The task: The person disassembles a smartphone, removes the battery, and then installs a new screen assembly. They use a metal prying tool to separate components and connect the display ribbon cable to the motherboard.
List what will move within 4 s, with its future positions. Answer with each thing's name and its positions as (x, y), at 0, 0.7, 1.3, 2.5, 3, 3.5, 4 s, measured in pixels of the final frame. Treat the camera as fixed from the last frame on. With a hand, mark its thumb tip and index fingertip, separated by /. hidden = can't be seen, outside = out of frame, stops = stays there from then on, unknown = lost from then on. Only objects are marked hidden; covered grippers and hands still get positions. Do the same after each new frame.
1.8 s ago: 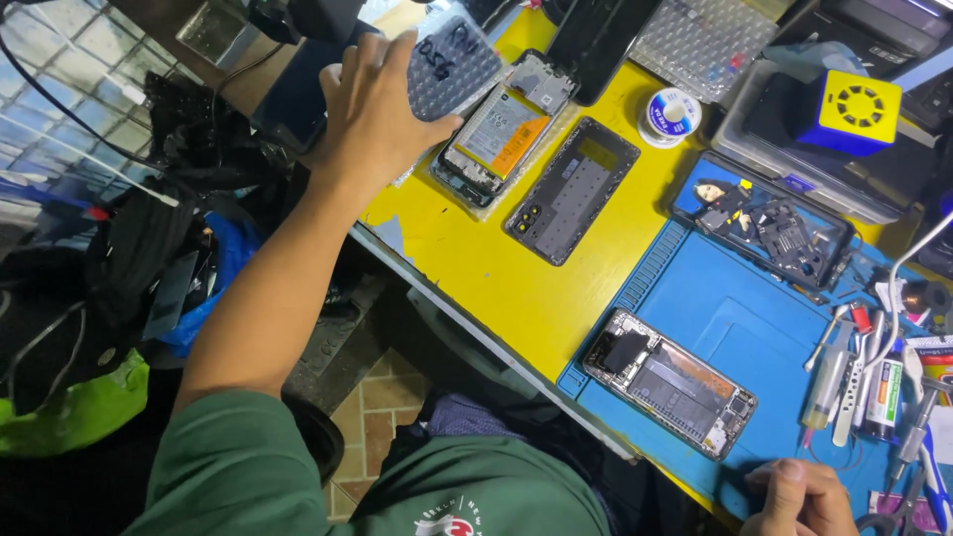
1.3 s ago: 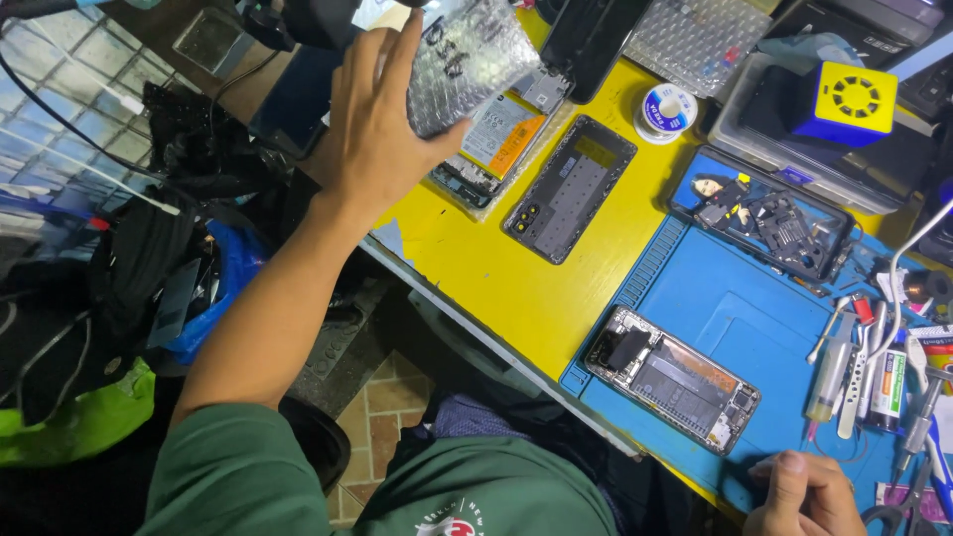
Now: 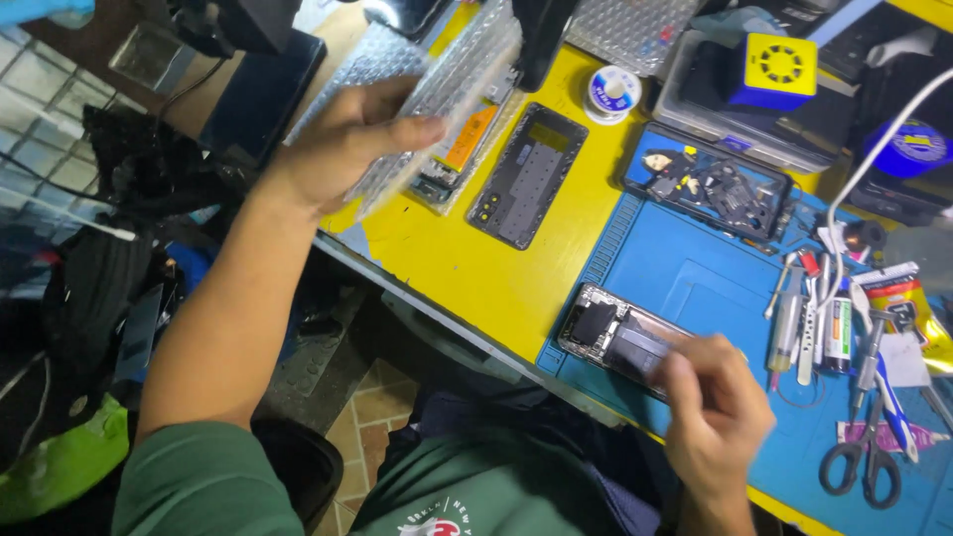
bubble wrap sleeve with black writing: (442, 101) (583, 241) (556, 268) (640, 265) (620, 275) (515, 128) (379, 98)
phone screen with copper backing: hidden (590, 245) (681, 247) (879, 277) (826, 286) (828, 327) (843, 323)
left hand: (432, 140)/(464, 112) (564, 209)/(617, 243) (542, 230)/(586, 277) (612, 317)/(624, 212) (590, 334)/(609, 235) (499, 198)/(490, 103) (413, 114)/(375, 77)
right hand: (675, 356)/(665, 379) (687, 238)/(686, 220) (770, 227)/(762, 241) (924, 359)/outside (870, 360)/(910, 360) (879, 408)/(872, 373) (870, 395)/(907, 388)

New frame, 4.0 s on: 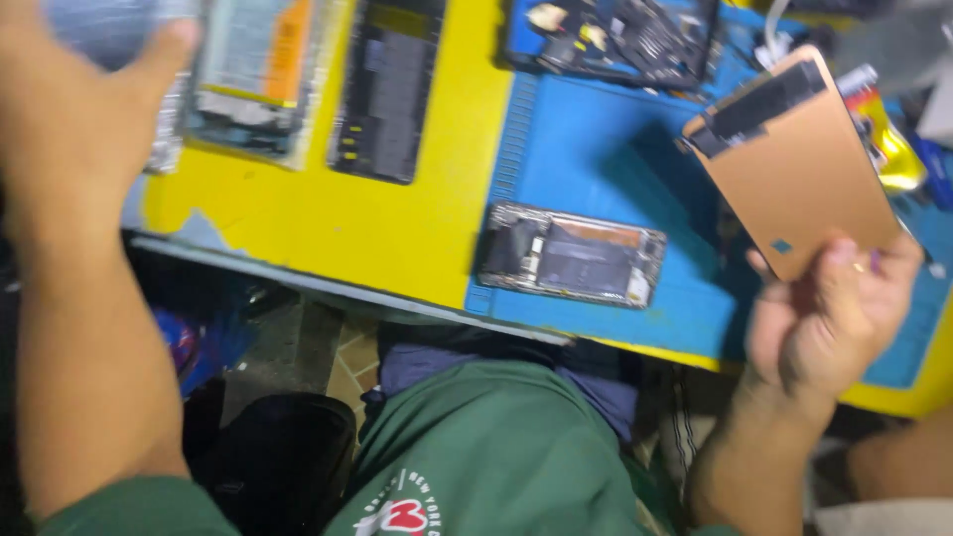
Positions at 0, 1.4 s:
phone screen with copper backing: (797, 164) (614, 129)
left hand: (195, 35)/outside (563, 192)/(617, 72)
right hand: (831, 242)/(870, 222) (594, 312)/(634, 250)

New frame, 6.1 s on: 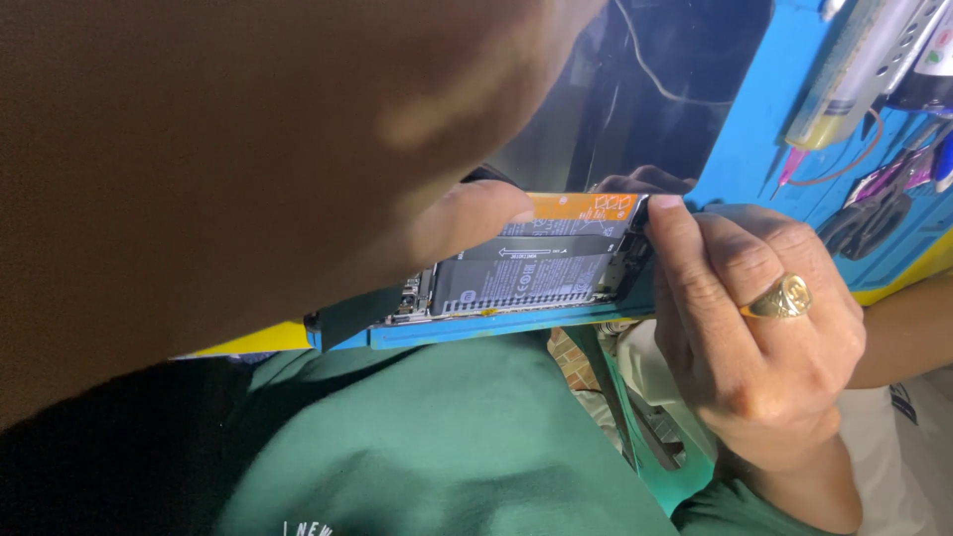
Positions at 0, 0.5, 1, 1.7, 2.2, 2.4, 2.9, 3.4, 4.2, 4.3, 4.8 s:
phone screen with copper backing: hidden hidden (631, 82) (525, 75) stops
opened smartphone with exposed battery: (491, 261) (486, 262) (492, 254) (448, 288) (424, 245) (409, 238) (388, 241) (405, 248) (484, 307) (489, 306) (510, 303)
right hand: (682, 227)/(664, 199) (673, 220)/(663, 201) (703, 222)/(668, 196) (608, 251)/(603, 228) (479, 280)/(446, 245) (467, 284)/(440, 247) (441, 266)/(423, 240) (491, 293)/(458, 252) (736, 259)/(750, 233) (737, 260)/(749, 236) (729, 263)/(735, 239)

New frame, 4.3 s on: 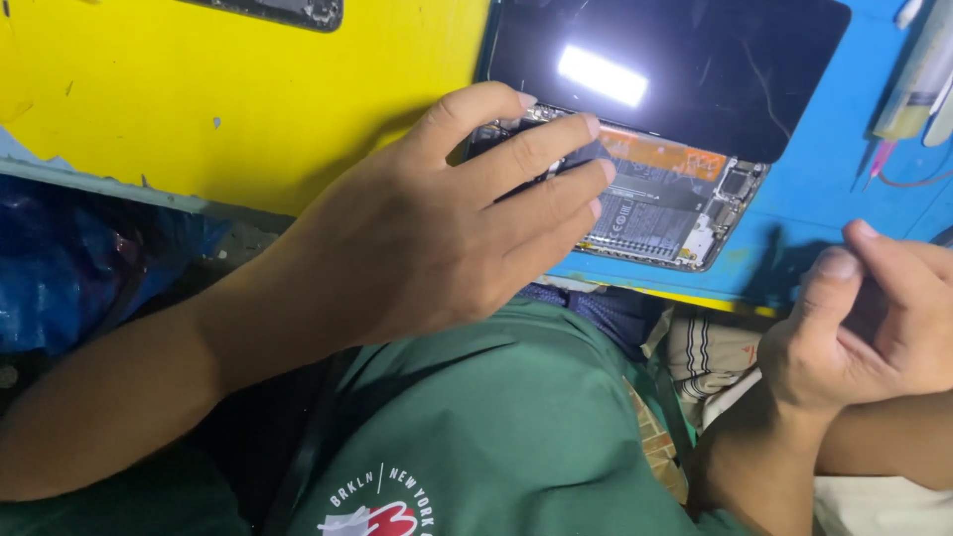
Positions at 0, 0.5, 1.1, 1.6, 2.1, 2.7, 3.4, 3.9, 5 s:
opened smartphone with exposed battery: (618, 189) (634, 190) (635, 190) (632, 189) (625, 179) (607, 158) (610, 165) (618, 169) (610, 158)
left hand: (575, 211)/(578, 202) (606, 195)/(596, 196) (592, 204)/(610, 194) (589, 205)/(608, 196) (581, 200)/(601, 184) (581, 166)/(543, 213) (592, 181)/(589, 171) (606, 185)/(594, 175) (579, 166)/(553, 193)
right hand: (846, 250)/(860, 231) (836, 245)/(844, 227) (824, 241)/(830, 226) (825, 239)/(826, 226) (607, 279)/(596, 257) (654, 250)/(652, 241) (768, 264)/(776, 251) (771, 268)/(778, 252) (810, 258)/(814, 241)

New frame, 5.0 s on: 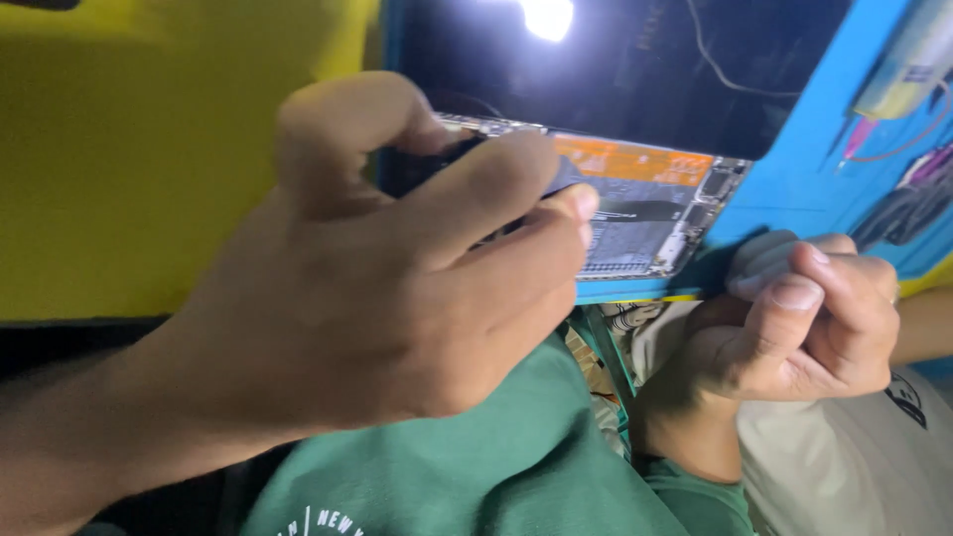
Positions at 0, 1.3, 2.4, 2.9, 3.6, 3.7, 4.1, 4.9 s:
opened smartphone with exposed battery: (593, 201) (616, 230) (565, 236) (551, 194) (555, 194) (555, 196) (551, 196) (559, 196)
curved metal tweezers: outside outside hidden (650, 294) (597, 295) (597, 296) (598, 300) (607, 297)
left hand: (551, 214)/(515, 249) (573, 253)/(592, 245) (535, 265)/(492, 305) (532, 238)/(512, 228) (525, 251)/(513, 230) (526, 253)/(512, 233) (524, 249)/(515, 229) (515, 274)/(515, 249)
right hand: (806, 283)/(805, 255) (795, 264)/(785, 238) unknown

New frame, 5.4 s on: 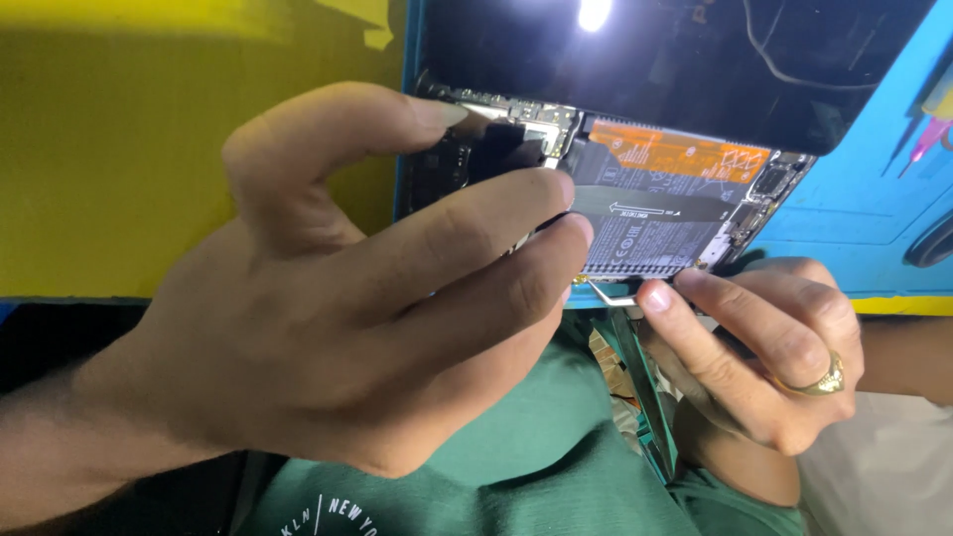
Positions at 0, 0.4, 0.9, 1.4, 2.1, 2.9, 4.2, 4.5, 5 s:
opened smartphone with exposed battery: (596, 194) (600, 194) (596, 194) (594, 187) (592, 192) (605, 185) (602, 232) (668, 260) (668, 260)
curved metal tweezers: (625, 302) (622, 302) (622, 305) (624, 303) (630, 303) (628, 298) (671, 297) (688, 292) hidden
left hand: (537, 283)/(539, 256) (542, 285)/(525, 291) (556, 280)/(546, 269) (538, 284)/(519, 291) (536, 297)/(526, 287) (552, 355)/(590, 252) (577, 261)/(543, 331) (601, 343)/(573, 413) (591, 338)/(570, 409)
right hand: (666, 301)/(658, 289) (665, 297)/(649, 294) (659, 299)/(649, 291) (661, 291)/(658, 285) (685, 283)/(662, 283) (671, 281)/(654, 280) (694, 274)/(707, 282) (699, 281)/(721, 278) (703, 296)/(720, 277)

